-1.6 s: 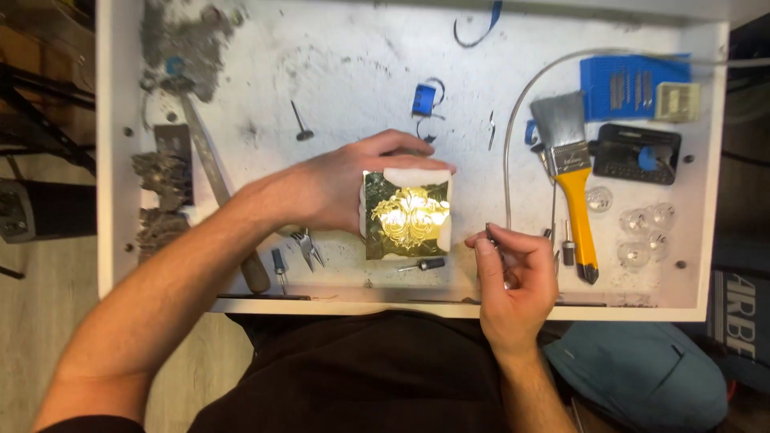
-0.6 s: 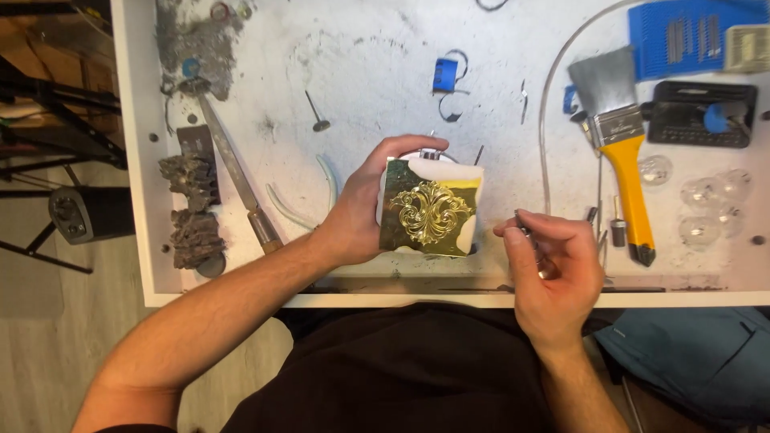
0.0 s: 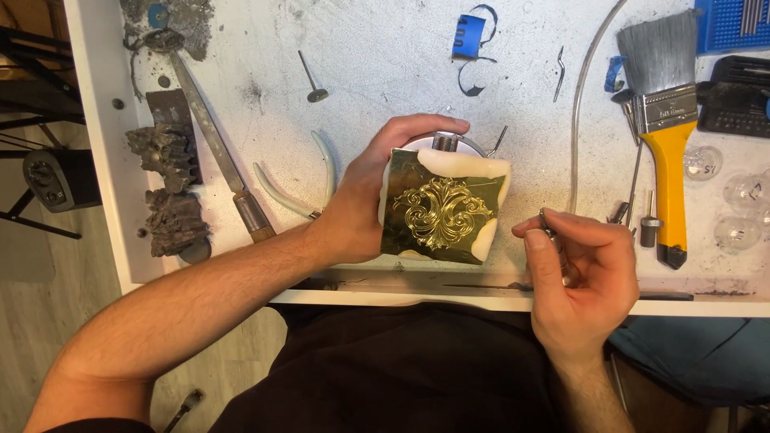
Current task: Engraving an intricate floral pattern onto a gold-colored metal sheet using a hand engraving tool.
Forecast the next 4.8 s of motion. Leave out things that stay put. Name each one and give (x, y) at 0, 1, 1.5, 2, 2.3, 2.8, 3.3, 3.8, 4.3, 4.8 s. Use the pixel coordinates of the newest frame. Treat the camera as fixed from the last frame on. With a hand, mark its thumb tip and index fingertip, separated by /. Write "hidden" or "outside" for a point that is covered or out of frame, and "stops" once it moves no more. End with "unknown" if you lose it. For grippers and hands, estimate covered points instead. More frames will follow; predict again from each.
hand engraving tool with air hose: (558, 248) (531, 303) (515, 288) (515, 284) (519, 279) stops
left hand: (459, 221)/(459, 134) (464, 265)/(453, 151) (473, 226)/(487, 176) (444, 215)/(480, 163) (477, 219)/(493, 154) (475, 232)/(500, 161) (467, 242)/(479, 158) (473, 225)/(479, 169) (468, 228)/(482, 163) (462, 208)/(483, 165)
right hand: (535, 234)/(556, 223) (499, 282)/(519, 263) (482, 267)/(492, 250) (482, 260)/(487, 246) (487, 253)/(491, 244) (488, 253)/(492, 243) (487, 256)/(492, 242) (486, 256)/(490, 247) (491, 252)/(493, 243) (490, 246)/(493, 244)

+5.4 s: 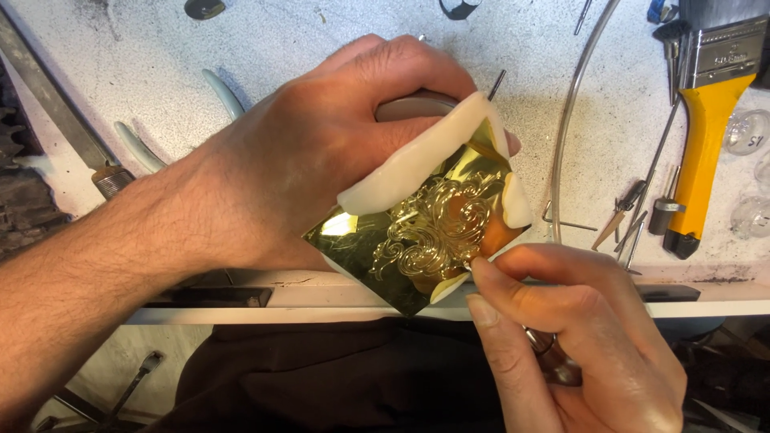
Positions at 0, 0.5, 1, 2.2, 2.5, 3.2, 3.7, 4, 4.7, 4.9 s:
engraved gold sheet mounted on ball vise: (427, 216) (427, 215) (427, 215) (425, 214) (423, 213) (410, 211) stops
hand engraving tool with air hose: (533, 333) (531, 335) (530, 335) (521, 334) (510, 330) (558, 304) (522, 340) (510, 346) (507, 317) (514, 354)
left hand: (463, 256)/(485, 155) (466, 263)/(480, 159) (473, 232)/(478, 156) (467, 181)/(486, 147) (466, 189)/(482, 148) (452, 218)/(507, 163) (435, 220)/(499, 170) (446, 226)/(501, 167) (457, 229)/(504, 175) (455, 239)/(506, 170)
right hand: (473, 280)/(476, 288) (469, 277)/(473, 295) (468, 276)/(474, 297) (469, 275)/(479, 286) (463, 288)/(485, 274) (526, 292)/(581, 281) (450, 278)/(479, 273) (445, 278)/(468, 274) (425, 292)/(448, 284) (454, 307)/(469, 280)

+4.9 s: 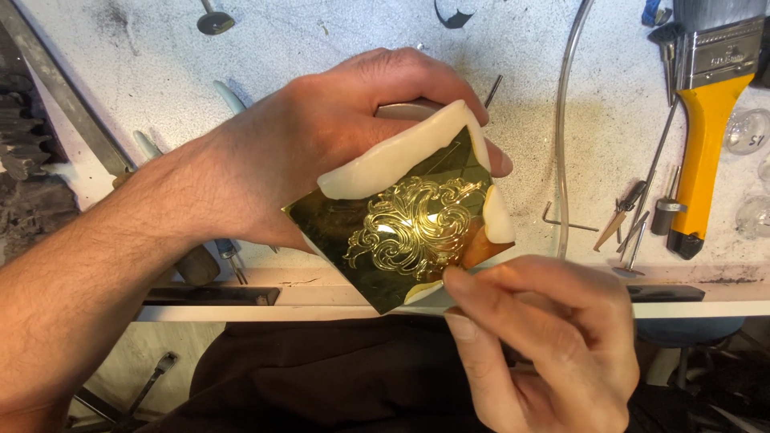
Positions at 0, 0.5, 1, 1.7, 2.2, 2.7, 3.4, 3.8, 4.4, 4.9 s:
engraved gold sheet mounted on ball vise: (408, 216) (409, 220) (418, 213) (404, 231) (396, 251) (391, 272) (396, 226) (400, 225) (404, 208) (402, 208)
hand engraving tool with air hose: (510, 349) (516, 358) (623, 265) (599, 250) (583, 257) (581, 270) (579, 276) (578, 275) (576, 275) (572, 271)
left hand: (450, 238)/(499, 172) (440, 262)/(493, 188) (363, 248)/(454, 131) (430, 282)/(422, 134) (413, 312)/(444, 158) (409, 323)/(431, 197) (411, 284)/(429, 159) (413, 287)/(423, 159) (408, 265)/(423, 141) (412, 267)/(424, 138)
right hand: (454, 304)/(467, 278) (438, 306)/(453, 300) (578, 221)/(627, 233) (558, 226)/(585, 234) (540, 233)/(569, 246) (539, 253)/(563, 264) (538, 260)/(564, 266) (538, 258)/(563, 263) (532, 260)/(560, 262) (530, 257)/(560, 262)

